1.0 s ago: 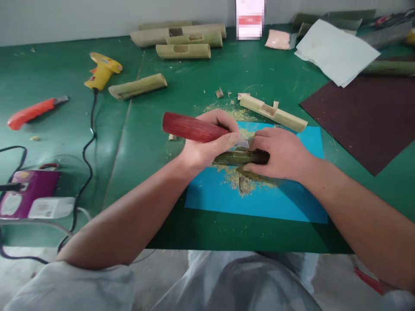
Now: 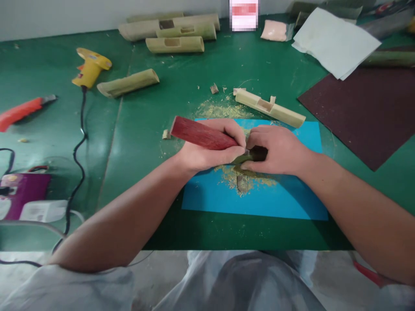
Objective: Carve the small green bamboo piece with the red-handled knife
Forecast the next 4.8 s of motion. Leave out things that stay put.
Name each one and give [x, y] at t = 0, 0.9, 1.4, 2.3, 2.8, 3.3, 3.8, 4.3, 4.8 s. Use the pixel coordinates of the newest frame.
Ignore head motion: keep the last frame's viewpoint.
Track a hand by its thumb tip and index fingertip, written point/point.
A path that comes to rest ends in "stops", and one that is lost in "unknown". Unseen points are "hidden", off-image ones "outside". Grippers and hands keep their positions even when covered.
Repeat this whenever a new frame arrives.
red-handled carving knife: [211, 138] [203, 126] [204, 131] [211, 149] [215, 142] [220, 136] [212, 127] [216, 130] [216, 143]
left hand: [247, 154]/[241, 149] [244, 131]/[237, 138] [240, 130]/[234, 141] [243, 143]/[237, 152] [244, 141]/[237, 153] [245, 142]/[240, 152] [241, 139]/[238, 148] [243, 137]/[236, 149] [245, 150]/[237, 159]
right hand: [243, 165]/[248, 156] [245, 156]/[254, 151] [244, 163]/[254, 158] [242, 160]/[249, 158] [239, 160]/[249, 155] [244, 161]/[250, 159] [243, 160]/[250, 158] [245, 159]/[250, 156] [241, 163]/[246, 162]

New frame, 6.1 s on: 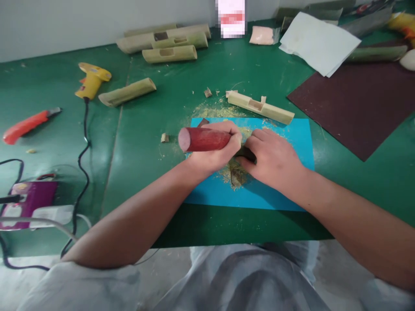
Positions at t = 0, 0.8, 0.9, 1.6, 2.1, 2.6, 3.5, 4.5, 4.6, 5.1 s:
red-handled carving knife: [209, 140] [207, 130] [206, 131] [205, 128] [208, 132] [201, 123] [212, 133] [211, 131] [211, 132] [204, 131]

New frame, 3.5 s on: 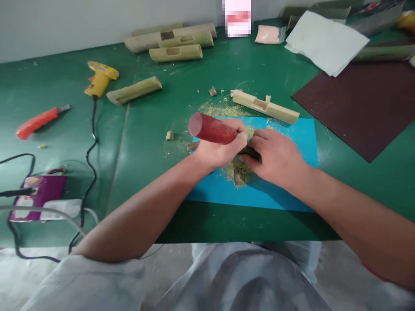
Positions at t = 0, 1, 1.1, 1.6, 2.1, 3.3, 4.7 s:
red-handled carving knife: [217, 131] [215, 129] [216, 130] [209, 130] [206, 131] [213, 143] [205, 139]
left hand: [243, 139]/[237, 146] [242, 135]/[236, 144] [242, 138]/[237, 146] [239, 131]/[237, 142] [240, 127]/[233, 139] [240, 140]/[234, 150] [237, 135]/[233, 148]

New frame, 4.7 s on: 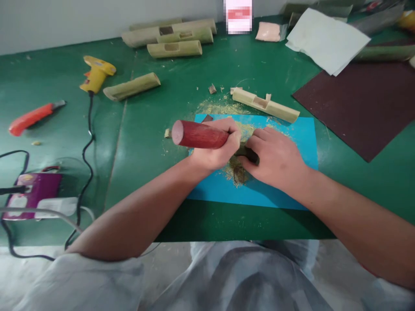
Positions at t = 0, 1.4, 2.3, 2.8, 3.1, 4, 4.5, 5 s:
red-handled carving knife: [205, 137] [208, 123] [208, 121] [210, 123] [213, 127] [215, 123] [207, 118] [212, 124]

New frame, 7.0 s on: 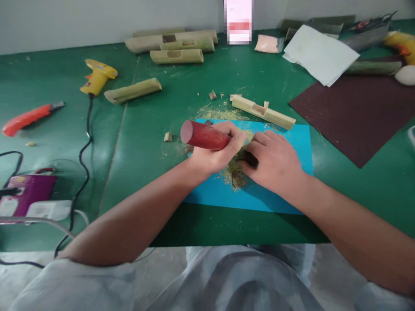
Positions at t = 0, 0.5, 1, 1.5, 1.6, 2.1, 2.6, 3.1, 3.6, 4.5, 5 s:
red-handled carving knife: [209, 138] [208, 140] [208, 142] [199, 133] [210, 130] [210, 142] [210, 143] [208, 144] [207, 141] [207, 143] [208, 147]
left hand: [244, 135]/[235, 147] [242, 138]/[235, 150] [236, 139]/[232, 150] [240, 130]/[236, 138] [244, 136]/[237, 135] [243, 149]/[237, 146] [237, 153]/[235, 147] [234, 156]/[235, 148] [236, 154]/[234, 147] [236, 156]/[235, 148] [242, 156]/[240, 153]
right hand: [243, 158]/[248, 158] [243, 159]/[246, 157] [242, 158]/[247, 157] [246, 156]/[246, 152] [248, 154]/[247, 150] [250, 155]/[249, 151] [251, 156]/[248, 152] [251, 155]/[247, 151] [251, 156]/[247, 151] [248, 157]/[246, 151] [239, 157]/[240, 151]

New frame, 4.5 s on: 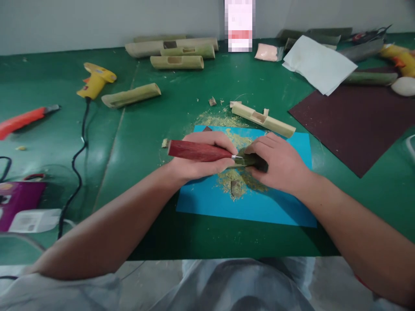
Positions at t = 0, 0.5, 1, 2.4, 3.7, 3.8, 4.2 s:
red-handled carving knife: [206, 152] [208, 156] [200, 153] [193, 149] [205, 148] [205, 149] [205, 153]
left hand: [236, 165]/[235, 157] [242, 165]/[240, 162] [235, 157]/[230, 160] [233, 153]/[222, 162] [239, 154]/[234, 157] [239, 153]/[235, 157] [242, 156]/[240, 162]
right hand: [248, 165]/[245, 159] [239, 165]/[239, 158] stops

